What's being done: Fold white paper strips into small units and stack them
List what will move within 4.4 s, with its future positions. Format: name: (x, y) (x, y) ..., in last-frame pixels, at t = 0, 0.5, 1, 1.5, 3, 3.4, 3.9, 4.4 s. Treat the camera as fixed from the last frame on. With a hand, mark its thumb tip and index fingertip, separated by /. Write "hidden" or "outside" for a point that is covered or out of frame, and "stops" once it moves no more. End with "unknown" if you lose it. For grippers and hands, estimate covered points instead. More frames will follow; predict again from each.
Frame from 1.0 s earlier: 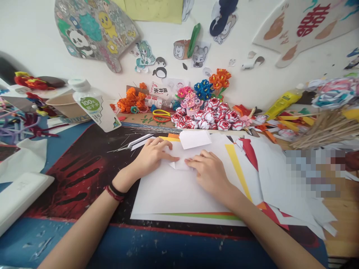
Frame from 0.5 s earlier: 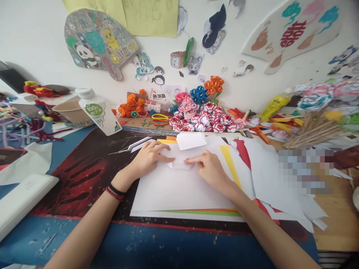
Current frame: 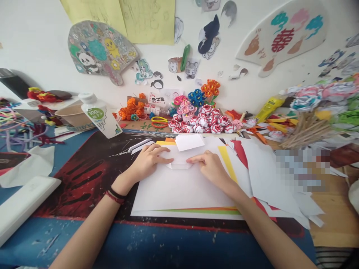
folded white paper strip: (180, 164) (179, 166) (179, 169) (188, 151) (179, 165) stops
left hand: (156, 158)/(173, 161) (172, 162)/(169, 160) (174, 161)/(171, 161) (183, 162)/(180, 158) (171, 161)/(173, 160) (171, 161)/(173, 161) (171, 160)/(176, 160) (170, 161)/(179, 162)
right hand: (203, 163)/(188, 160) (196, 161)/(187, 156) (185, 170)/(186, 173) (184, 161)/(181, 163) (188, 163)/(186, 161) (188, 162)/(186, 162) (188, 162)/(187, 162) (189, 162)/(186, 165)

